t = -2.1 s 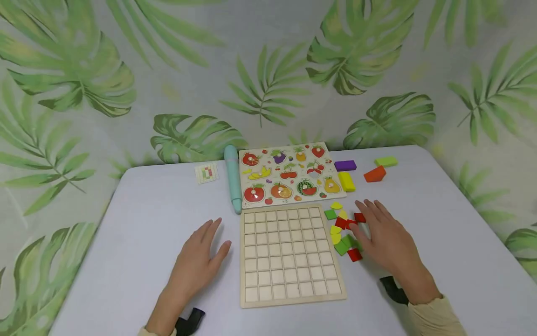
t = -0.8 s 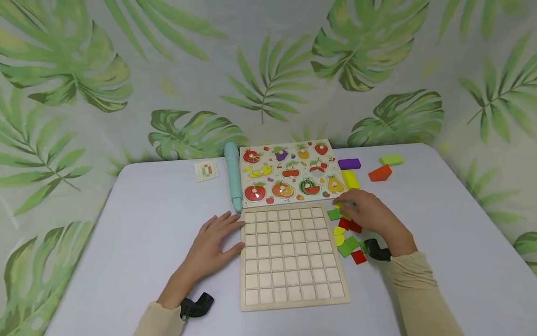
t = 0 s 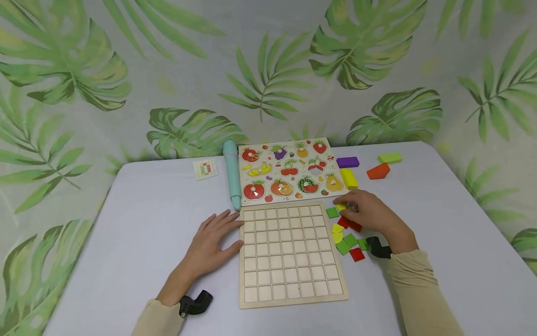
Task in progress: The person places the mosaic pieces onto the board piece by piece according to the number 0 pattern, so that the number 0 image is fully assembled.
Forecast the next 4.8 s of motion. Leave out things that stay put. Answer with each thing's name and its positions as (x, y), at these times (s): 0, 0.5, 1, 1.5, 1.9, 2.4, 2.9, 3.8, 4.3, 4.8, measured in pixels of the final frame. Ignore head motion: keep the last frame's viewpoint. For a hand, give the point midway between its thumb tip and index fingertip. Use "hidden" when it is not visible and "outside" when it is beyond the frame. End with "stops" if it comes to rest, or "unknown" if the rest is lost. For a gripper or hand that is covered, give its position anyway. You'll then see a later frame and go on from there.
yellow quarter-circle mosaic piece: (341, 207) (343, 206) (341, 203) (319, 205) (298, 206) (278, 217) (273, 224) stops
right hand: (340, 209) (342, 208) (340, 205) (319, 207) (298, 209) (278, 219) (275, 225) (278, 227) (300, 218) (325, 207)

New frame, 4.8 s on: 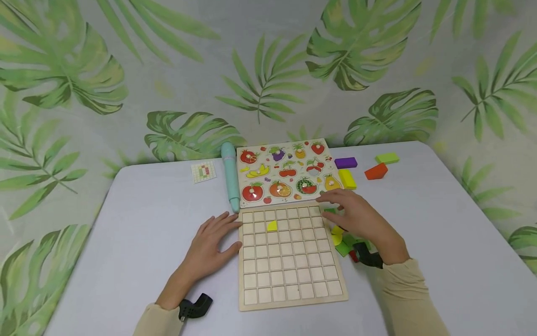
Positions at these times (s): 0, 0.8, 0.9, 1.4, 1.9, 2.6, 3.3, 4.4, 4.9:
red square mosaic piece: (361, 216) (361, 216) (361, 216) (361, 215) (349, 211) (314, 213) (287, 219) (283, 224) (283, 224)
right hand: (324, 208) (358, 211) (359, 211) (362, 216) (350, 212) (315, 214) (290, 219) (295, 222) (317, 210)

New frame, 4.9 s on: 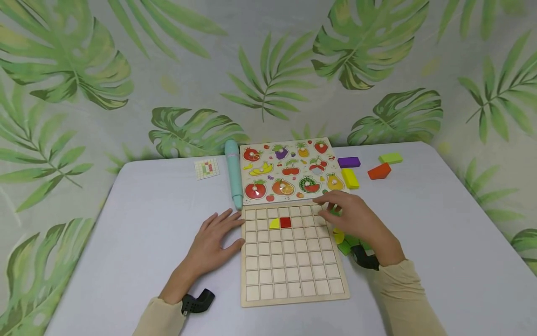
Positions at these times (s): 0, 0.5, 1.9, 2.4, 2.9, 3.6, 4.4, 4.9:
yellow quarter-circle mosaic piece: hidden hidden (351, 211) (342, 209) (327, 209) (304, 218) (296, 221) (296, 221)
right hand: (320, 209) (344, 206) (351, 212) (343, 210) (328, 211) (305, 218) (299, 222) (314, 218)

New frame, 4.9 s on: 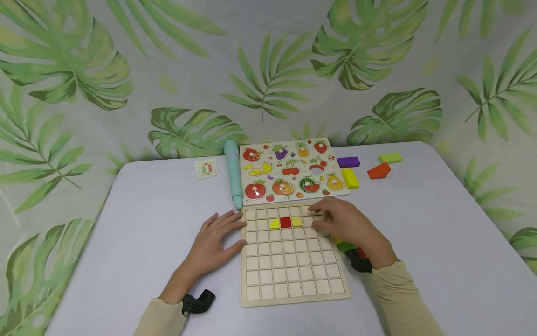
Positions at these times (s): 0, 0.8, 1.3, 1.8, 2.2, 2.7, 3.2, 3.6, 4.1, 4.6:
red square mosaic piece: (360, 225) (360, 225) (360, 225) (360, 225) (360, 225) (358, 220) (349, 218) (341, 219) (325, 222) (307, 230)
right hand: (314, 218) (342, 211) (353, 215) (358, 224) (359, 225) (357, 222) (350, 219) (341, 221) (325, 224) (307, 231)

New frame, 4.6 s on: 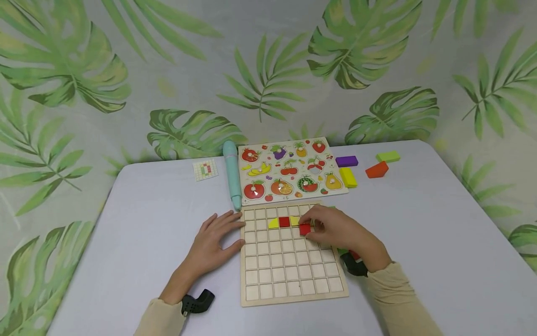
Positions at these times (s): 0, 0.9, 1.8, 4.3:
red square mosaic piece: (346, 223) (346, 223) hidden (306, 238)
right hand: (306, 230) (299, 235) (336, 219) (309, 239)

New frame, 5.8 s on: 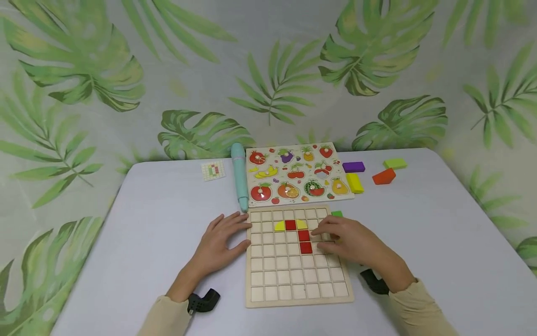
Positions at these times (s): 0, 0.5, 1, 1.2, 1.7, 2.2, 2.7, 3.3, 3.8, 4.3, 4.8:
red square mosaic piece: (363, 259) (363, 259) (363, 258) (365, 261) (365, 259) (342, 254) (319, 257) (308, 261) stops
right hand: (317, 242) (346, 243) (363, 257) (365, 260) (363, 260) (341, 256) (318, 259) (307, 263) (314, 252) (337, 234) (344, 231)

